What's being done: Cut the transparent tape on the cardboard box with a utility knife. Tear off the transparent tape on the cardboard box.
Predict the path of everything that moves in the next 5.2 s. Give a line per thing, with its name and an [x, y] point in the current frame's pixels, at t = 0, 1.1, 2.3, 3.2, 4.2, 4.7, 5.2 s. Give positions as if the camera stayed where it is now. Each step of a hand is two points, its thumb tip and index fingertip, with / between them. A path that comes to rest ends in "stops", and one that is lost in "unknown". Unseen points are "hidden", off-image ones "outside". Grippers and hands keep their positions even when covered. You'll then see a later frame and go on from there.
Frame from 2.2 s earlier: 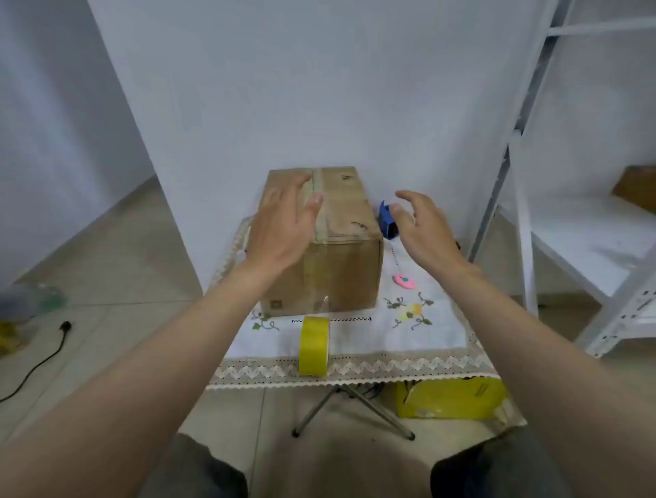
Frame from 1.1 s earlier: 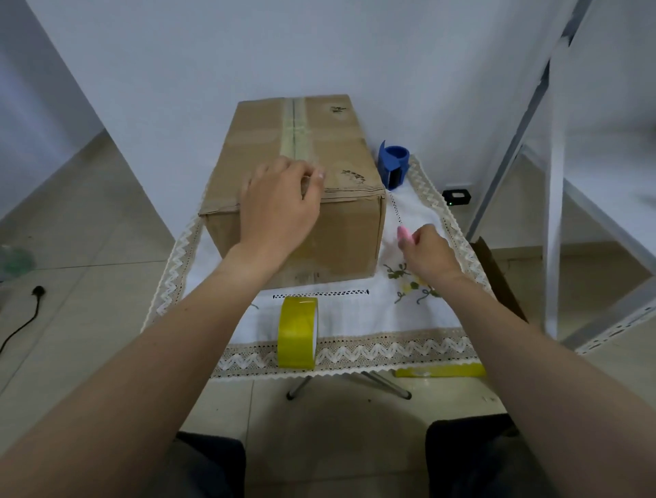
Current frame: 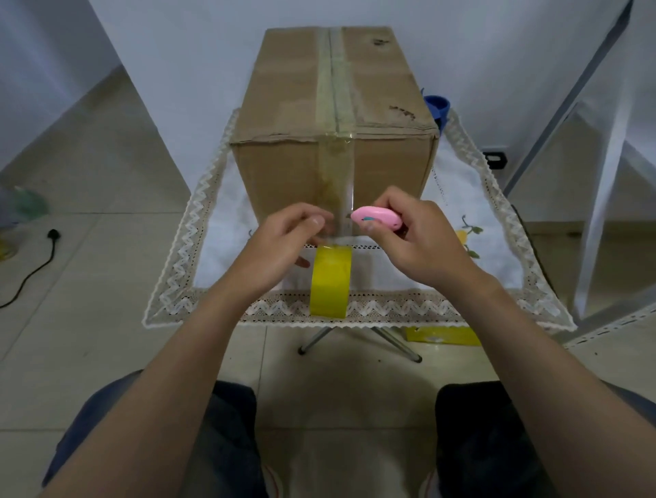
pink utility knife: [376, 218] [335, 242] [370, 246] [438, 226] [445, 227] stops
roll of yellow tape: [331, 281] [334, 282] [333, 281] [334, 282] [377, 268] [469, 207] [503, 233]
left hand: [314, 219]/[332, 220] [335, 272]/[333, 220] [338, 277]/[333, 219] [342, 279]/[333, 221] [325, 221]/[336, 218] [337, 212]/[339, 218] [342, 216]/[346, 223]
right hand: [362, 223]/[375, 226] [332, 247]/[345, 242] [361, 247]/[380, 249] [439, 222]/[465, 218] [372, 241]/[387, 257] [474, 204]/[480, 213] [483, 235]/[494, 249]

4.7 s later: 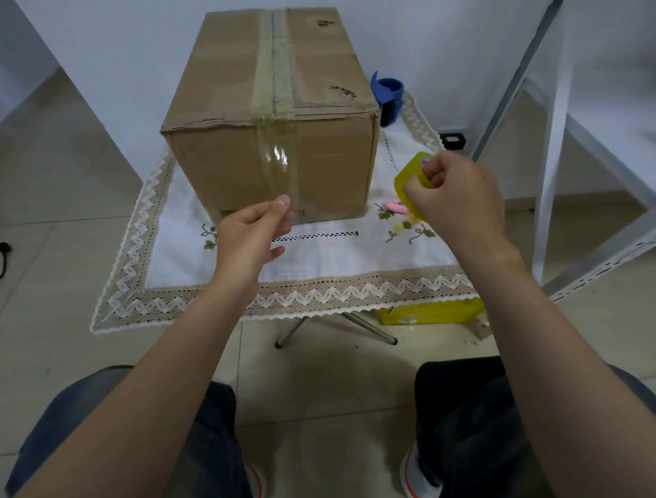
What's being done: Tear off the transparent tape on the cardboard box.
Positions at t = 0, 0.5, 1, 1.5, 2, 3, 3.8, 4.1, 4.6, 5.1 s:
roll of yellow tape: [418, 185] [454, 209] [460, 215] stops
right hand: [418, 180]/[426, 189] [434, 212]/[443, 224] [371, 154]/[380, 126] [277, 118]/[277, 99] [255, 116]/[275, 94] [270, 162]/[283, 106] [256, 162]/[287, 112] [264, 135]/[288, 109] [270, 160]/[285, 106] [278, 154]/[289, 105]

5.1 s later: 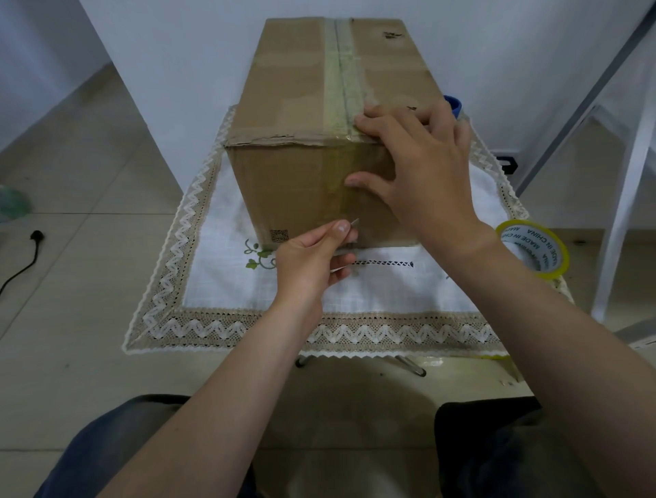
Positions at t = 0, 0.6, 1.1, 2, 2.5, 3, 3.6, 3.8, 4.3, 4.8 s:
left hand: [347, 223]/[349, 223] [348, 224]/[349, 223] [347, 225]/[348, 222] [347, 225]/[352, 225] [346, 226]/[347, 222] [347, 227]/[335, 234] [349, 241]/[343, 244] [349, 244]/[344, 247] [335, 227]/[316, 221] [342, 184]/[329, 122]
right hand: [345, 177]/[362, 124] [354, 154]/[362, 119] [365, 148]/[369, 122] [325, 146]/[373, 140] [329, 186]/[376, 134] [328, 186]/[380, 136] [319, 214]/[379, 132] [320, 203]/[380, 132] [331, 222]/[381, 130] [350, 174]/[394, 131]

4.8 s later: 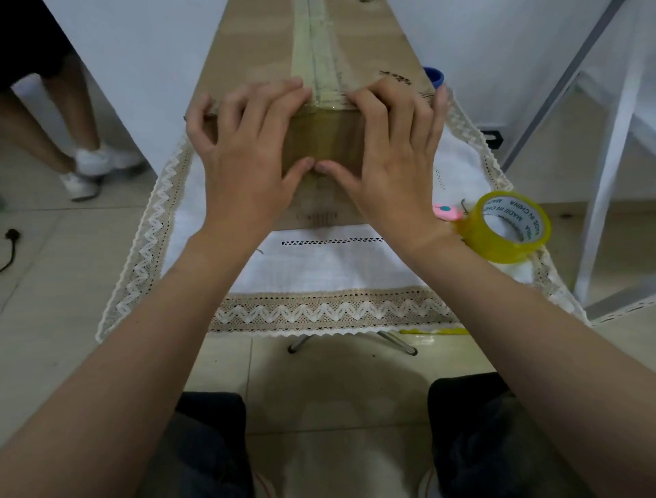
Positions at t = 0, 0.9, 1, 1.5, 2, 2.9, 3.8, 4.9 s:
left hand: [315, 159]/[298, 91] [316, 190]/[292, 90] [316, 187]/[291, 90] [319, 152]/[292, 95] [319, 156]/[292, 96] [338, 170]/[297, 97] [284, 89]/[291, 90] [304, 90]/[293, 95]
right hand: [324, 148]/[368, 100] [337, 158]/[368, 99] [336, 171]/[366, 102] [341, 170]/[363, 100] [351, 171]/[361, 103] [356, 164]/[361, 106] [332, 89]/[330, 79] [323, 90]/[334, 87]

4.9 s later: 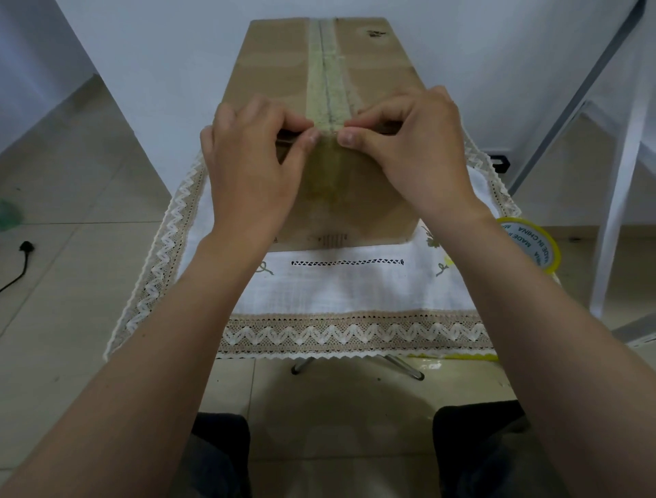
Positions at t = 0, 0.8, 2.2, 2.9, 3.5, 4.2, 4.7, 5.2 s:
left hand: [316, 123]/[305, 127] [335, 191]/[296, 136] [325, 151]/[301, 136] [318, 227]/[294, 126] [327, 205]/[291, 125] [320, 159]/[300, 131] [329, 146]/[299, 136] [331, 193]/[292, 134]
right hand: [335, 123]/[346, 120] [329, 170]/[358, 132] [332, 145]/[363, 129] [333, 218]/[367, 128] [324, 206]/[361, 131] [339, 157]/[362, 136] [332, 150]/[370, 131] [337, 180]/[366, 130]

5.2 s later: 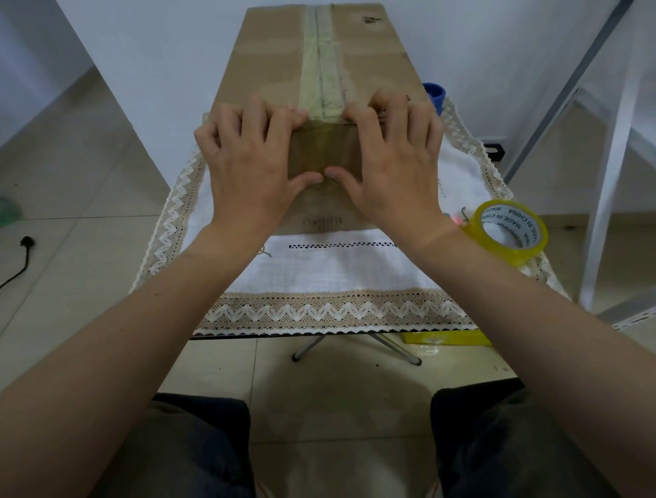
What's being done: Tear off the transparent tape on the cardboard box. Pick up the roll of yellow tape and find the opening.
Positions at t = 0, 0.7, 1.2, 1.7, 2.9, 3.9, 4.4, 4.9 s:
roll of yellow tape: [505, 233] [505, 233] [505, 233] [474, 231] [372, 236] stops
left hand: [326, 177]/[287, 119] [315, 204]/[291, 107] [374, 196]/[368, 194] [408, 222]/[412, 226] [385, 246]/[369, 247] [392, 239]/[383, 240] stops
right hand: [332, 164]/[359, 114] [349, 203]/[361, 120] [440, 214]/[450, 189] [441, 225]/[462, 197] [393, 215]/[389, 205] [405, 211]/[406, 213] [403, 211]/[399, 219] [398, 210]/[399, 214]

